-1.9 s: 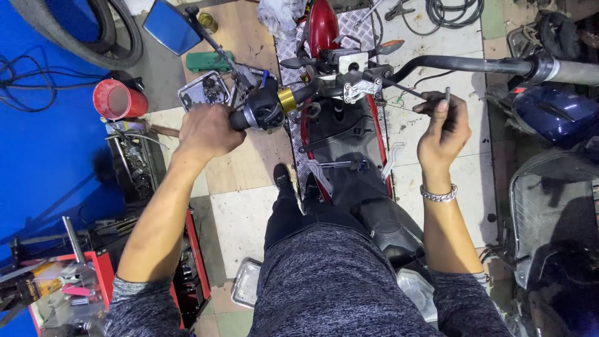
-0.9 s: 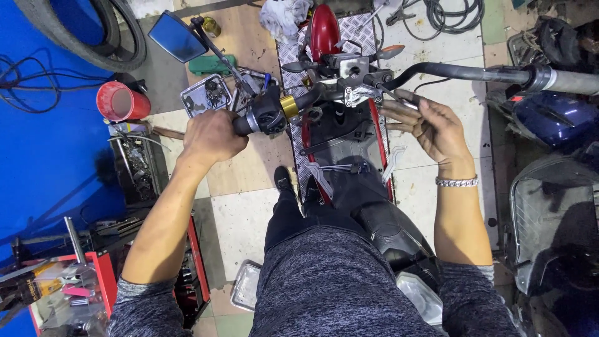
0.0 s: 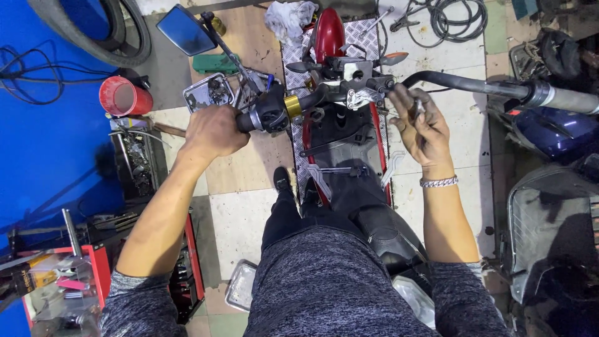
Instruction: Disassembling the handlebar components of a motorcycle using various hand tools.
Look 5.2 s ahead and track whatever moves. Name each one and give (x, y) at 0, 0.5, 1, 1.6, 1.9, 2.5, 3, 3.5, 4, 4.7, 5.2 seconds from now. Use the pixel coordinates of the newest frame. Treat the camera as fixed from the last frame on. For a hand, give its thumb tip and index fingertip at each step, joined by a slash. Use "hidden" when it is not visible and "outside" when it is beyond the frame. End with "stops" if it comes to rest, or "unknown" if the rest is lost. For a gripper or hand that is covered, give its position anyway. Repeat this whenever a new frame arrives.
L-shaped hex key: (408, 101) (406, 110) (411, 95) (404, 105) (410, 97) (408, 103) (399, 105) (403, 110) (392, 107) (408, 102) (398, 103)
right hand: (417, 116)/(411, 89) (433, 93)/(411, 116) (417, 118)/(429, 86) (415, 126)/(399, 102) (434, 113)/(412, 93) (426, 82)/(406, 103) (391, 121)/(401, 100) (433, 103)/(399, 103) (380, 127)/(385, 99) (432, 112)/(409, 92) (392, 127)/(391, 102)

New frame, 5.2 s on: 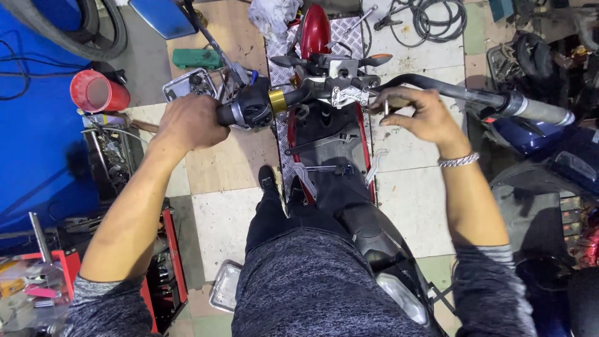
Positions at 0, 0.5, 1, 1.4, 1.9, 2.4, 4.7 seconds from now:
L-shaped hex key: (384, 101) (400, 91) (394, 100) (392, 96) (403, 82) (392, 102) (246, 192)
right hand: (378, 125)/(376, 100) (406, 75)/(418, 95) (429, 91)/(400, 93) (402, 116)/(401, 83) (393, 83)/(413, 84) (415, 105)/(415, 87) (229, 185)/(225, 185)

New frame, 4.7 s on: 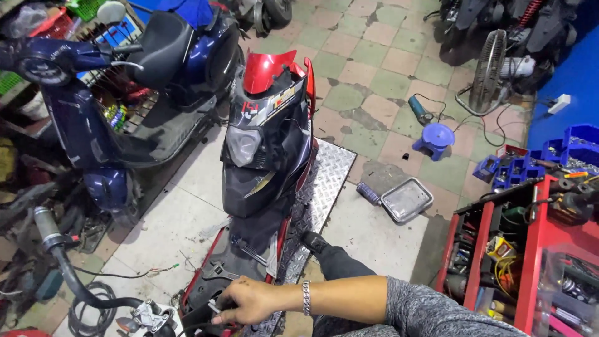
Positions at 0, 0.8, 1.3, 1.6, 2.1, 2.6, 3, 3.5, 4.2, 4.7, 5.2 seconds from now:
L-shaped hex key: (212, 307) (161, 252) (137, 227) (111, 251) (88, 272) (83, 283) stops
black motorcycle handlebar with mirror: hidden hidden (123, 317) (105, 317) (111, 316) (116, 317) (117, 318) (118, 318) (119, 321) (118, 324) (117, 326)
right hand: (214, 323)/(227, 322) (200, 236)/(210, 236) (106, 227)/(120, 226) (70, 254)/(85, 252) (46, 283)/(61, 280) (38, 300)/(49, 296) (35, 303)/(45, 298) (35, 307)/(48, 297) (34, 310)/(47, 302) (36, 308)/(47, 303) (37, 304)/(51, 299)

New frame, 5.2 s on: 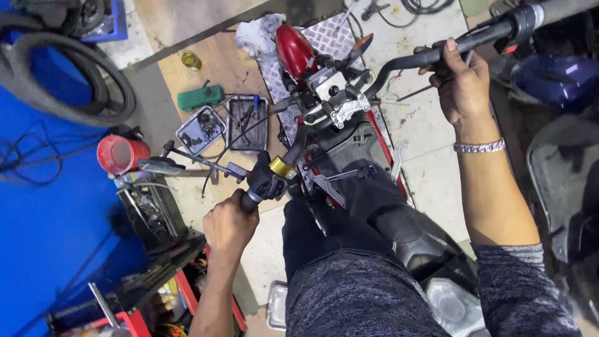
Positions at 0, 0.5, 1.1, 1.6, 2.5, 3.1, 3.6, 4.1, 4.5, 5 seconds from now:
L-shaped hex key: (426, 89) (434, 104) (434, 143) (386, 118) (362, 128) (370, 120) (372, 107) (363, 110) stops
left hand: (249, 208)/(245, 204) (245, 206)/(242, 199) (249, 200)/(238, 189) (248, 201)/(239, 194) stops
right hand: (447, 40)/(440, 52) (459, 57)/(459, 68) (450, 106)/(431, 125) (407, 102)/(398, 138) (359, 122)/(360, 134) (374, 108)/(358, 119) (386, 108)/(361, 93) (362, 117)/(356, 98) (357, 118)/(356, 99) (376, 117)/(347, 100)

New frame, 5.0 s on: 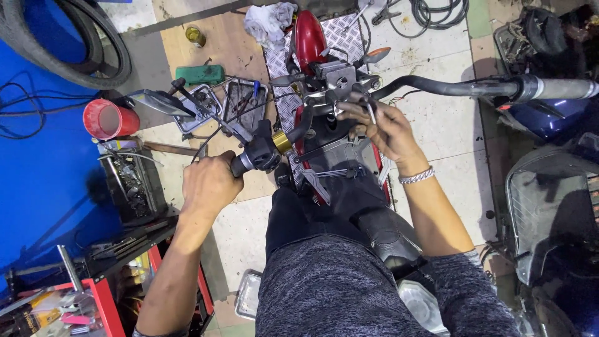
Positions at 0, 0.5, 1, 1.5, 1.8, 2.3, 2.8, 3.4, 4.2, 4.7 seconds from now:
L-shaped hex key: (367, 107) (361, 114) (346, 118) (355, 110) (359, 125) (368, 129) (367, 127) (345, 137) (361, 129) (372, 123)
right hand: (378, 112)/(351, 92) (357, 101)/(359, 111) (348, 134)/(336, 109) (342, 113)/(360, 109) (345, 129)/(354, 128) (369, 133)/(375, 142) (367, 130)/(372, 139) (338, 173)/(344, 161) (387, 123)/(365, 110) (394, 137)/(367, 115)

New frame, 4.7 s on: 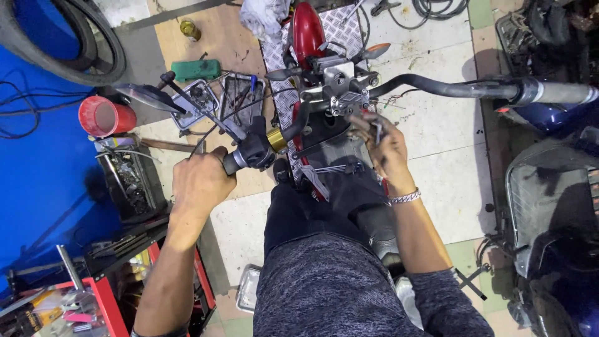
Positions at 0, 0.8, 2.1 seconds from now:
L-shaped hex key: (369, 123) (361, 125) (356, 148)
right hand: (390, 137)/(364, 115) (367, 137)/(362, 112) (382, 153)/(378, 145)

